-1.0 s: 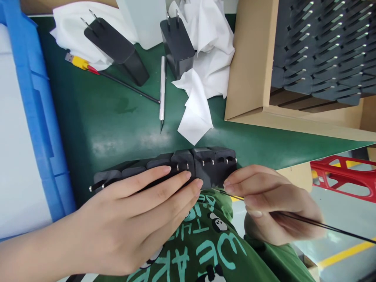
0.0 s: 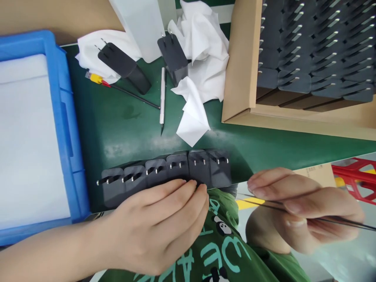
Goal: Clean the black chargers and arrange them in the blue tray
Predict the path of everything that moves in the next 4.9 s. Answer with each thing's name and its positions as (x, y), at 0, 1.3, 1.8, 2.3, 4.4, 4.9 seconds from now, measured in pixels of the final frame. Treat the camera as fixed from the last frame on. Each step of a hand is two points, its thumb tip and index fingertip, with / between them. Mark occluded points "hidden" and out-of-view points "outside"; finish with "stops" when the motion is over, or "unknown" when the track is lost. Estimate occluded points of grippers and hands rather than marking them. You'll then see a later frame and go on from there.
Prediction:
black tweezers: (305, 212) (296, 210) hidden hidden (295, 202) (304, 208)
left hand: (187, 227)/(205, 205) (179, 227)/(201, 207) (185, 221)/(195, 209) (186, 239)/(194, 223) (185, 225)/(196, 213) (189, 221)/(195, 212)
right hand: (281, 213)/(289, 210) (272, 208)/(277, 205) unknown

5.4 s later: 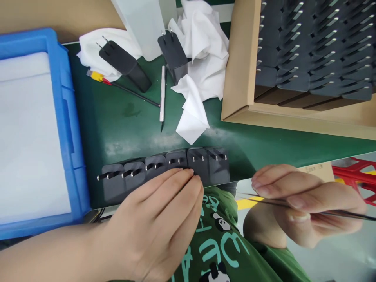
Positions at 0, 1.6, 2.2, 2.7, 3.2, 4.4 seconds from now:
black tweezers: (308, 209) (211, 125) (211, 125) (211, 125) hidden hidden
set of three black chargers: (198, 165) (198, 165) (192, 169) (187, 167) (211, 194) (163, 197)
set of three black chargers: (134, 177) (134, 177) (149, 174) (139, 180) hidden hidden
right hand: (292, 204)/(293, 209) (246, 153)/(226, 137) (179, 183)/(179, 147) (175, 197)/(178, 155) unknown

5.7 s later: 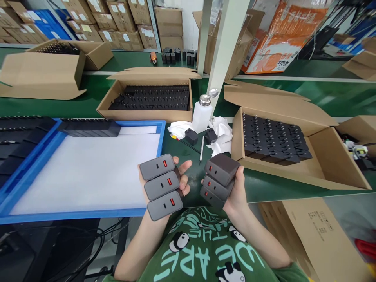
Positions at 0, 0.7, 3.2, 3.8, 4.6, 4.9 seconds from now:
set of three black chargers: (219, 180) (241, 180) (219, 187) (209, 185) (211, 184) (211, 182)
set of three black chargers: (162, 186) (192, 184) hidden (183, 172) (161, 186) (161, 183)
left hand: (141, 166)/(175, 162) (198, 192)/(194, 176) unknown
right hand: (239, 166)/(216, 164) (265, 164)/(237, 160) (207, 205)/(214, 173) (204, 191)/(214, 172) (199, 190)/(218, 165) (203, 185)/(211, 171)

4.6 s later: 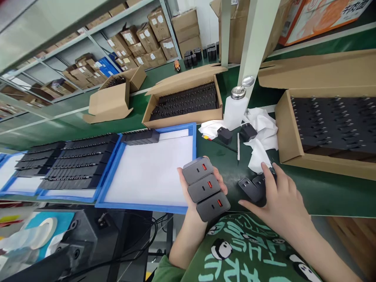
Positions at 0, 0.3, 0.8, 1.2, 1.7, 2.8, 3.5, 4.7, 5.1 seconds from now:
set of three black chargers: (257, 187) (257, 184) (332, 182) outside outside outside outside outside outside
set of three black chargers: (205, 189) (205, 186) (217, 181) (250, 178) (266, 177) (291, 183) (270, 177) (293, 181) (257, 164)
left hand: (180, 165)/(206, 161) (177, 167)/(203, 160) (197, 166)/(216, 157) (237, 153)/(244, 153) (252, 151)/(261, 154) (289, 149)/(314, 147) (281, 153)/(279, 142) (299, 157)/(313, 144) (271, 156)/(272, 140)
right hand: (242, 193)/(263, 165) (247, 188)/(255, 172) outside/(320, 158) outside outside outside outside outside unknown

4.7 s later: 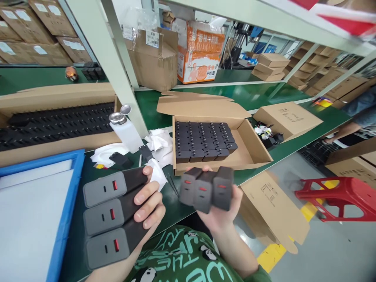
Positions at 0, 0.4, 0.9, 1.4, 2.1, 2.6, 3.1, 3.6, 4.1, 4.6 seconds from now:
set of three black chargers: (205, 190) (220, 193) (244, 138) (238, 137) (234, 131) stops
set of three black chargers: (115, 216) (106, 201) hidden hidden (163, 193) (181, 192) (188, 177) (214, 152) (213, 150) (218, 151)
black charger: hidden hidden hidden hidden hidden hidden hidden (225, 151) (237, 145) hidden
left hand: (138, 184)/(141, 172) (133, 184)/(130, 169) unknown
right hand: (233, 186)/(208, 173) (244, 207)/(217, 178) (241, 140)/(238, 126) (235, 140)/(231, 132) (224, 143)/(233, 115) (192, 242)/(198, 175) (193, 192)/(178, 167) (224, 157)/(220, 145) (232, 150)/(233, 139) unknown

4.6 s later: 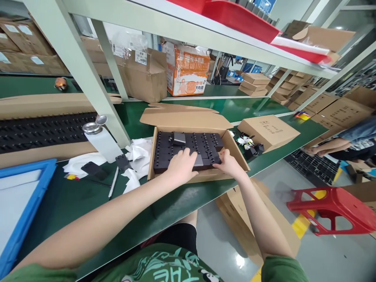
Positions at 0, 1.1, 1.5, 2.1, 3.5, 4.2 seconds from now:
set of three black chargers: (196, 161) (160, 169) (164, 173) (160, 174) (158, 163) (160, 161)
black charger: (179, 139) (187, 164) (178, 172) (190, 172) (171, 169) (175, 162)
left hand: (198, 168)/(197, 156) (151, 170)/(150, 167) (162, 170)/(167, 174) (158, 167)/(160, 176) (154, 184)/(166, 164) (166, 169)/(166, 156)

